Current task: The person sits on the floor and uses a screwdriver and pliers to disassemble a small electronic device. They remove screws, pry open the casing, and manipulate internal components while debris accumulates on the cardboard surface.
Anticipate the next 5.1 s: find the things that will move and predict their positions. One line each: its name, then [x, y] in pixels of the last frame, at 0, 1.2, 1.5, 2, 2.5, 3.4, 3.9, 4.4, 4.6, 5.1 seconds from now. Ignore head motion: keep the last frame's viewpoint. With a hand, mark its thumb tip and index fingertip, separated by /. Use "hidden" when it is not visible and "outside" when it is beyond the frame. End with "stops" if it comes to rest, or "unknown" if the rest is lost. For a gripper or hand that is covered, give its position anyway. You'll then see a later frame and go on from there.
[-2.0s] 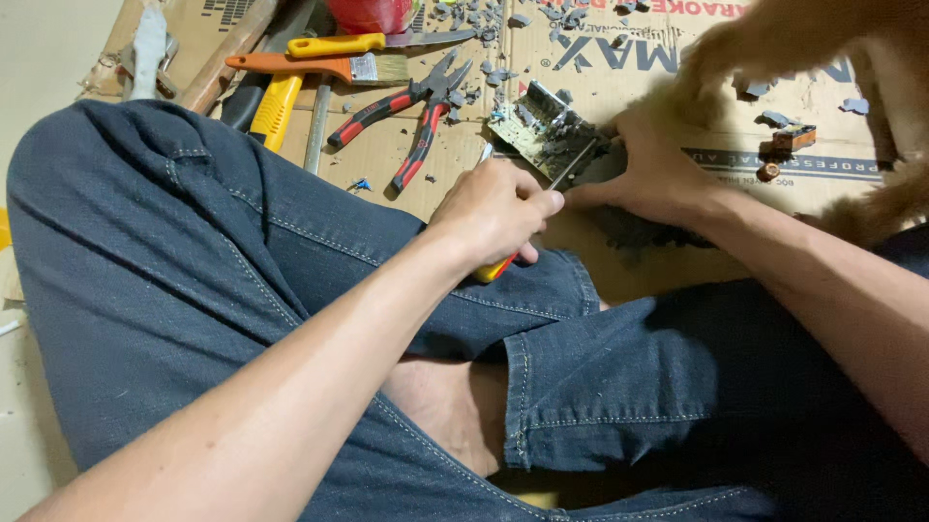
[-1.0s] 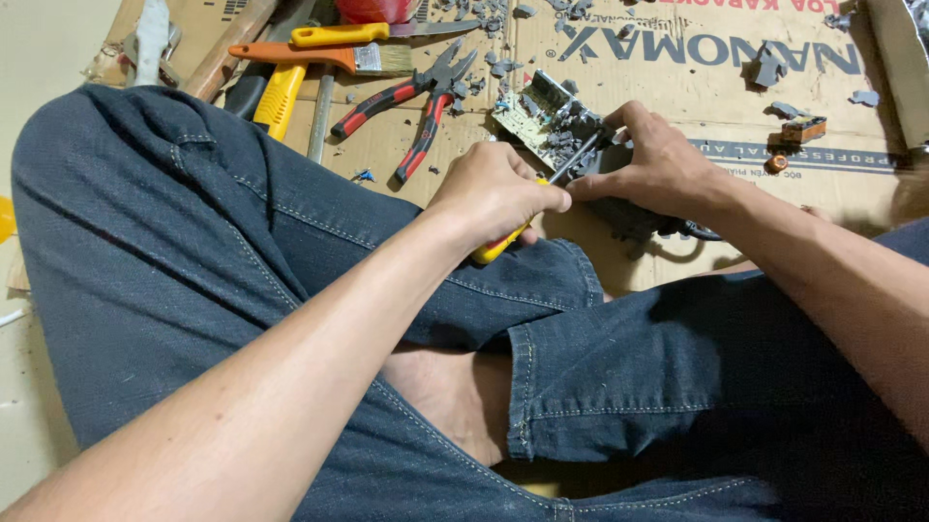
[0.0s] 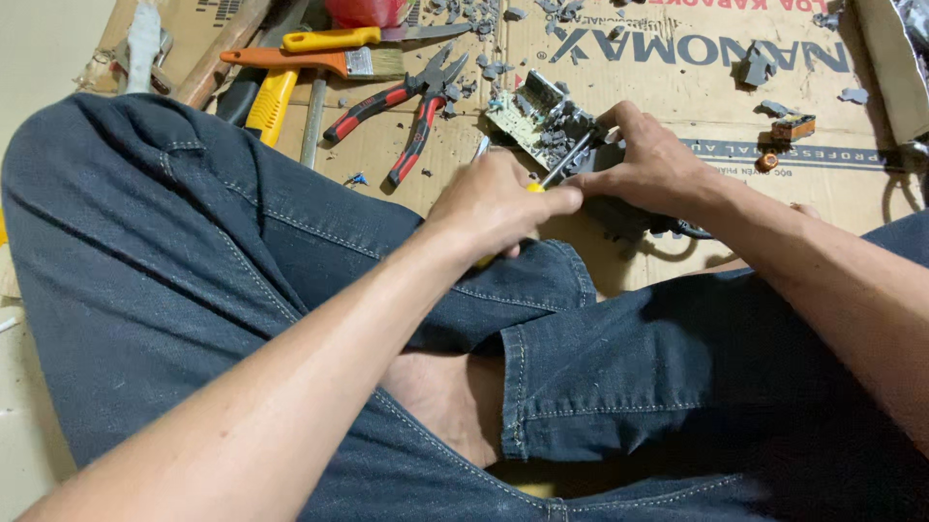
yellow and red screwdriver: [533, 191] [522, 198] [522, 187] [520, 190] [525, 196] [523, 205] [522, 204] [505, 181] [517, 189] [526, 207]
left hand: [573, 193]/[539, 219] [554, 178]/[533, 199] [563, 200]/[531, 200] [548, 199]/[523, 196] [561, 174]/[543, 187] [552, 163]/[542, 193] [546, 173]/[539, 187] [515, 176]/[506, 167] [527, 179]/[528, 173] [546, 193]/[550, 188]
right hand: [561, 191]/[597, 130] [558, 192]/[599, 129] [561, 196]/[597, 132] [558, 194]/[596, 130] [561, 193]/[599, 130] [557, 197]/[596, 131] [560, 196]/[597, 131] [555, 174]/[600, 118] [589, 152]/[605, 144] [605, 146]/[603, 137]

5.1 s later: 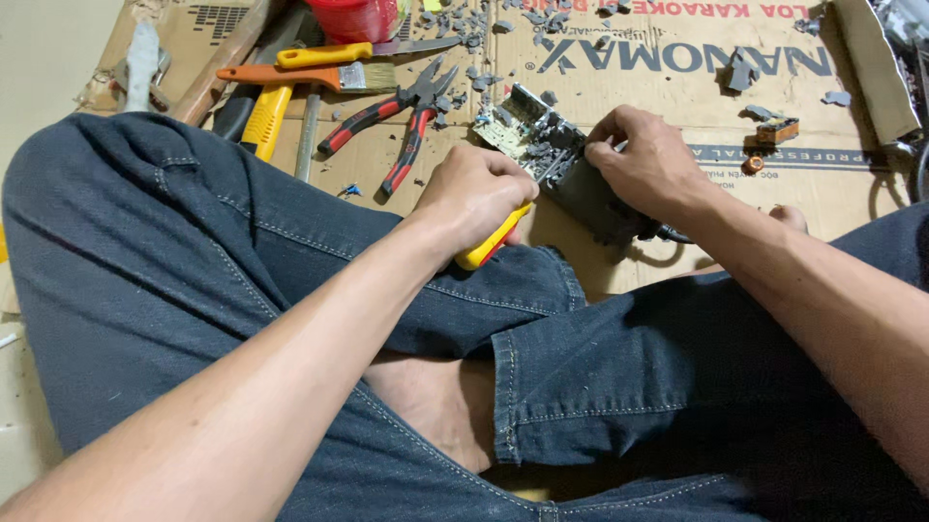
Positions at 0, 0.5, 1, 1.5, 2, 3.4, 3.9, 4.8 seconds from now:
yellow and red screwdriver: [515, 213] [515, 211] [509, 225] [514, 213] [514, 211] [515, 210] [518, 224] [353, 129]
black power adapter with exposed circuit board: [569, 165] [568, 165] [568, 166] [568, 165] [567, 163] [565, 161] [566, 146] [569, 155]
left hand: [534, 200]/[540, 195] [534, 196]/[538, 189] [522, 205]/[536, 203] [528, 193]/[541, 193] [530, 194]/[539, 185] [528, 190]/[537, 186] [511, 155]/[528, 162] [533, 162]/[504, 180]
right hand: [594, 152]/[593, 144] [599, 148]/[594, 139] [601, 146]/[595, 149] [601, 143]/[590, 148] [596, 148]/[592, 142] [592, 120]/[595, 126] [516, 176]/[515, 158] [542, 179]/[609, 154]

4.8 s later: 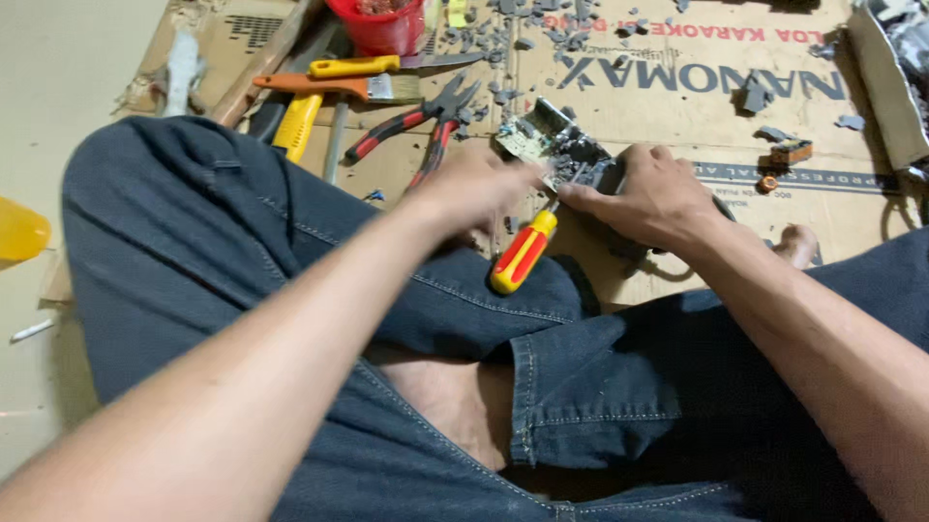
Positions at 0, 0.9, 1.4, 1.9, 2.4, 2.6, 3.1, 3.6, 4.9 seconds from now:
left hand: [555, 175]/[524, 192] [495, 242]/[464, 213] [490, 167]/[467, 182] [538, 206]/[554, 222] [552, 243]/[559, 235] [566, 236]/[568, 226] [536, 232]/[540, 234] [511, 240]/[523, 241] [548, 243]/[555, 244]
right hand: [561, 192]/[626, 170] [574, 235]/[626, 166] [555, 225]/[613, 166] [558, 233]/[619, 174] [569, 237]/[623, 179] [570, 232]/[621, 180] [563, 228]/[620, 177] [560, 230]/[618, 177] [569, 242]/[619, 180]

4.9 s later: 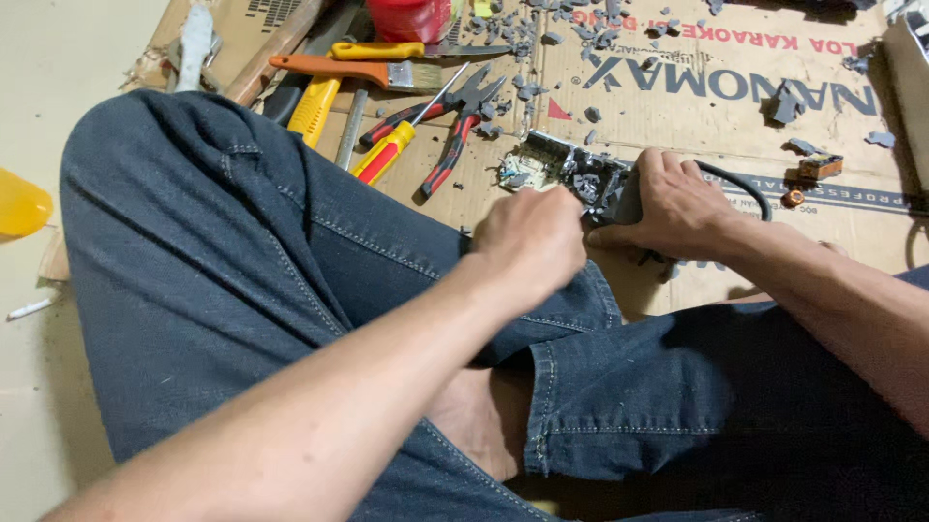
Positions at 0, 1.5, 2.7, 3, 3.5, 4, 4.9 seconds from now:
left hand: [569, 245]/[574, 245] [565, 217]/[581, 223] [569, 221]/[585, 236] [574, 224]/[586, 247] [580, 220]/[567, 229] [563, 238]/[563, 249] [562, 229]/[566, 243]
right hand: [586, 243]/[640, 182] [575, 232]/[642, 181] [574, 228]/[646, 180] [572, 233]/[647, 182] [587, 240]/[640, 190] [591, 238]/[645, 191] [595, 239]/[644, 185]

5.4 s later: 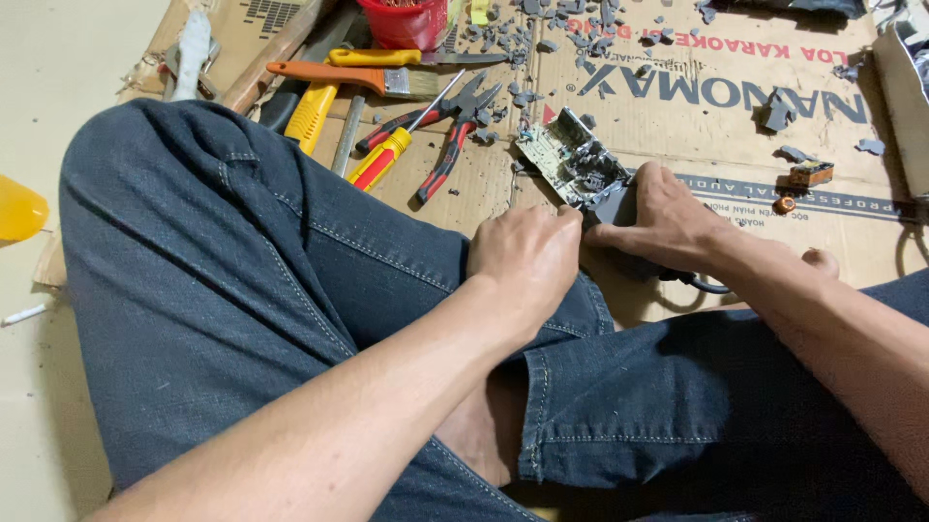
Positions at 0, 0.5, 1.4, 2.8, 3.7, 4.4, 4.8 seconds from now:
black power adapter with exposed circuit board: [611, 193] [616, 197] [637, 176] [628, 195] [634, 187] stops
small orange-handled screwdriver: hidden hidden [524, 185] [500, 221] stops
red and black pliers: [443, 123] [443, 123] [443, 123] [443, 134] [516, 165] [527, 184] [546, 197]
left hand: [558, 239]/[563, 224] [559, 233]/[560, 242] [531, 192]/[533, 190] [430, 177]/[413, 134] [487, 189]/[496, 159] [502, 198]/[500, 172] [519, 209]/[492, 211]
right hand: [585, 236]/[638, 192] [581, 224]/[641, 198] [616, 217]/[666, 184] [621, 239]/[634, 173] [616, 222]/[631, 168] stops

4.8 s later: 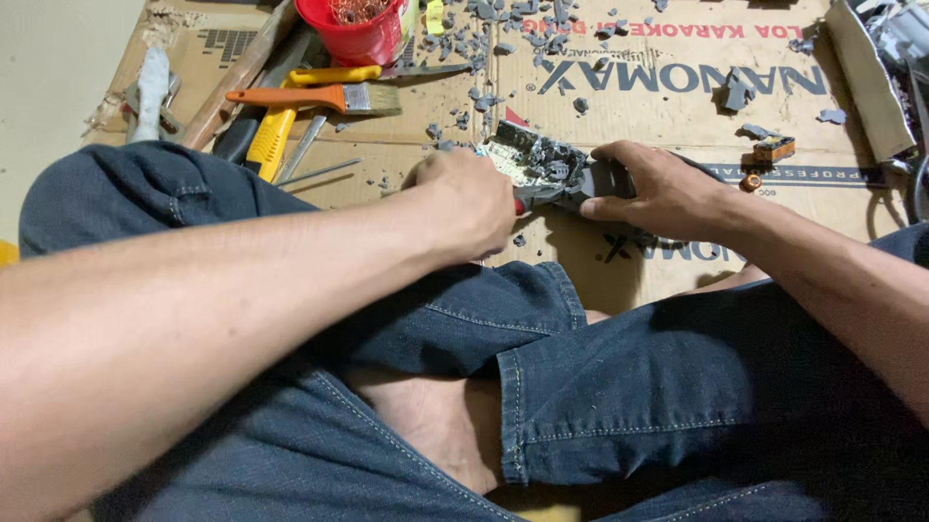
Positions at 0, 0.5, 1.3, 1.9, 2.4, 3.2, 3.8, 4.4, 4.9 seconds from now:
red and black pliers: [515, 197] [488, 207] [499, 212] [514, 214] [514, 185] [517, 155] [504, 180] [511, 170] [482, 144]
left hand: [490, 212]/[465, 216] [520, 214]/[510, 239] [547, 199]/[526, 235] [520, 225]/[538, 236] [520, 184]/[532, 219] [528, 209]/[535, 192] [438, 137]/[438, 146] [548, 220]/[475, 173] [515, 169]/[474, 173]
right hand: [582, 214]/[595, 156] [576, 215]/[596, 155] [581, 163]/[581, 154] [597, 160]/[595, 159] [616, 155]/[615, 149] [539, 203]/[536, 207] [602, 146]/[609, 155] [565, 225]/[617, 153] [588, 227]/[623, 159]

